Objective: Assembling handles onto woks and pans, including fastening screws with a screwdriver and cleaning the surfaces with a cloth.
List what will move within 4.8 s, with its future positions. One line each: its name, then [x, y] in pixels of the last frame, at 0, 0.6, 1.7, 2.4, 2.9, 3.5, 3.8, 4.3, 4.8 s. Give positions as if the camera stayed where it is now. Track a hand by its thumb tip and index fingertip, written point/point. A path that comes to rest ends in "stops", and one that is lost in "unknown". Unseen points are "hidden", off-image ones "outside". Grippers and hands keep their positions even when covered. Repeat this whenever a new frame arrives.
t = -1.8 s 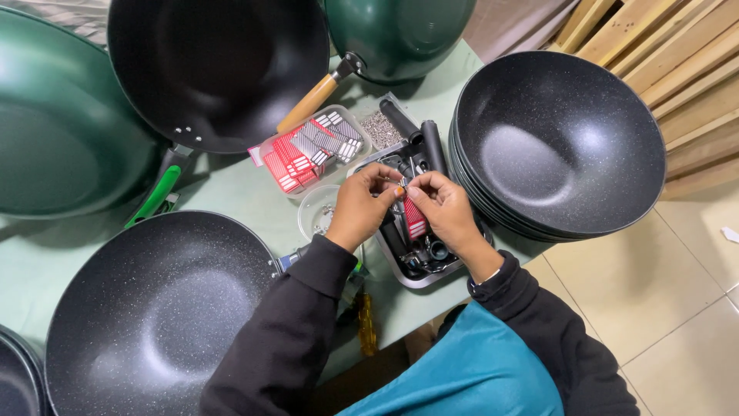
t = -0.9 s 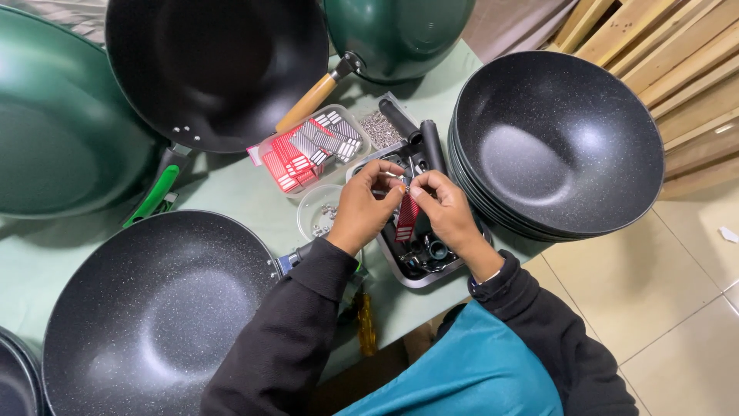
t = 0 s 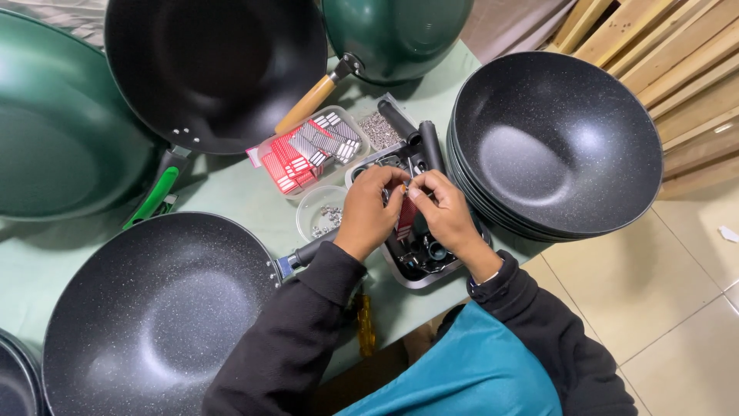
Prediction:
left hand: [400, 189]/[406, 181] [398, 187]/[403, 181] [402, 189]/[406, 166] [404, 190]/[406, 166] [403, 188]/[403, 164] [402, 184]/[407, 164] [400, 185]/[404, 163] [402, 184]/[405, 169] [398, 190]/[404, 175]

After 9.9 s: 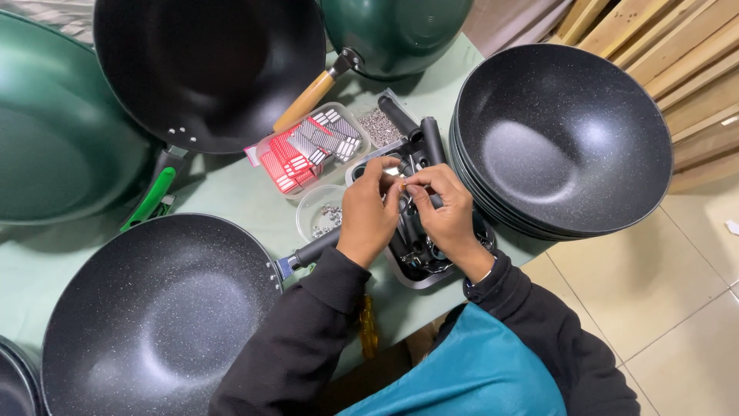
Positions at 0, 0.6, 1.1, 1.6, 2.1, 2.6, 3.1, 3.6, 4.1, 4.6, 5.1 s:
left hand: [399, 184]/[396, 162] [402, 188]/[404, 188] [399, 181]/[399, 184] [402, 183]/[401, 185] [404, 182]/[400, 184] [404, 184]/[402, 184] [400, 189]/[400, 192] stops
right hand: [408, 180]/[406, 183] [415, 183]/[412, 183] [409, 183]/[411, 185] [411, 184]/[410, 186] [411, 184]/[409, 187] [412, 188]/[413, 188] [411, 192]/[411, 198] [409, 189]/[410, 195] [406, 186]/[408, 188] stops

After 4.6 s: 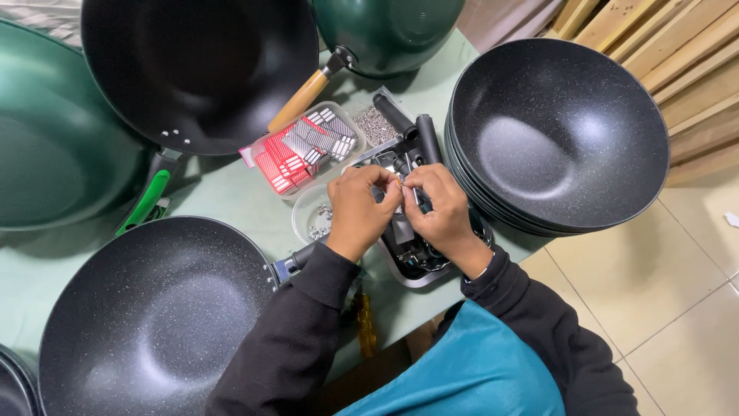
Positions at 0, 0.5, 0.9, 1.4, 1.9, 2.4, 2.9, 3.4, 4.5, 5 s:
red patterned hang tag: [401, 225] [401, 222] [401, 220] [400, 218] [402, 222] [403, 226] [403, 221] [402, 220] [409, 224] [418, 232]
left hand: [396, 183]/[397, 187] [393, 182]/[395, 189] [397, 183]/[400, 186] [394, 186]/[399, 188] [395, 186]/[398, 187] [393, 180]/[397, 185] [396, 184]/[398, 192] [397, 189]/[399, 195] [399, 204]/[396, 209] [389, 213]/[387, 216]
right hand: [404, 183]/[405, 185] [406, 187]/[402, 186] [407, 188]/[408, 195] [406, 190]/[404, 198] [404, 187]/[403, 193] [403, 185]/[403, 188] [407, 192]/[405, 202] [406, 195]/[404, 205] [405, 185]/[401, 188] [406, 219]/[407, 198]

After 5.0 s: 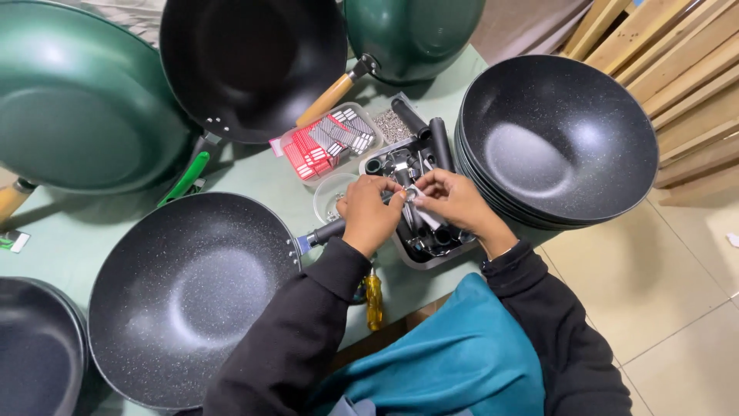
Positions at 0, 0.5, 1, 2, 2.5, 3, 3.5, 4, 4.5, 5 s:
black speckled wok with dark handle: [196, 300] [196, 300] [196, 300] [196, 300] [196, 300] [196, 300] [196, 300] [196, 300] [216, 291] [219, 290]
red patterned hang tag: [425, 215] [410, 222] [415, 236] hidden hidden hidden hidden hidden hidden hidden
green and white patterned cloth: [335, 272] [335, 272] [335, 272] [335, 272] [335, 272] [335, 272] [326, 275] [242, 264] [235, 272] [213, 257]
left hand: [401, 196]/[399, 199] [396, 222]/[400, 212] [416, 235]/[416, 227] [262, 259]/[268, 243] [236, 281]/[237, 269] [257, 292]/[258, 280] [304, 306]/[293, 283] [236, 291]/[216, 242] [280, 294]/[271, 272] [246, 277]/[249, 251]
right hand: [415, 203]/[417, 186] [421, 200]/[427, 197] [434, 218]/[435, 220] [308, 224]/[311, 219] [323, 215]/[328, 213] [331, 254]/[327, 246] [337, 288]/[327, 268] [279, 275]/[261, 234] [338, 258]/[333, 237] [346, 254]/[339, 239]

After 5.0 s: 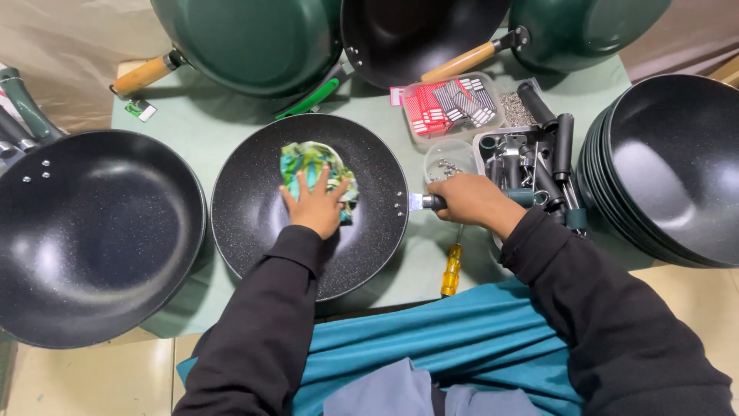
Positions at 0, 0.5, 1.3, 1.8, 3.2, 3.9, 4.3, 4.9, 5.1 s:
black speckled wok with dark handle: [309, 208] [326, 216] [324, 216] [324, 215] [319, 213] stops
green and white patterned cloth: [316, 176] [352, 254] [329, 159] [307, 221] [283, 224] [392, 194] [373, 145] [280, 150] [261, 166]
left hand: [338, 204]/[346, 182] [359, 269]/[362, 251] [336, 191]/[354, 165] [321, 239]/[334, 222] [296, 235]/[297, 215] [388, 230]/[411, 196] [384, 166]/[398, 153] [267, 151]/[264, 132] [246, 173]/[236, 153]
right hand: [442, 212]/[436, 197] [453, 207]/[449, 196] [455, 200]/[453, 197] [449, 197]/[451, 195] [447, 201]/[443, 188] [446, 196]/[441, 186] [449, 200]/[438, 185] [447, 208]/[443, 186] [447, 207]/[442, 185]

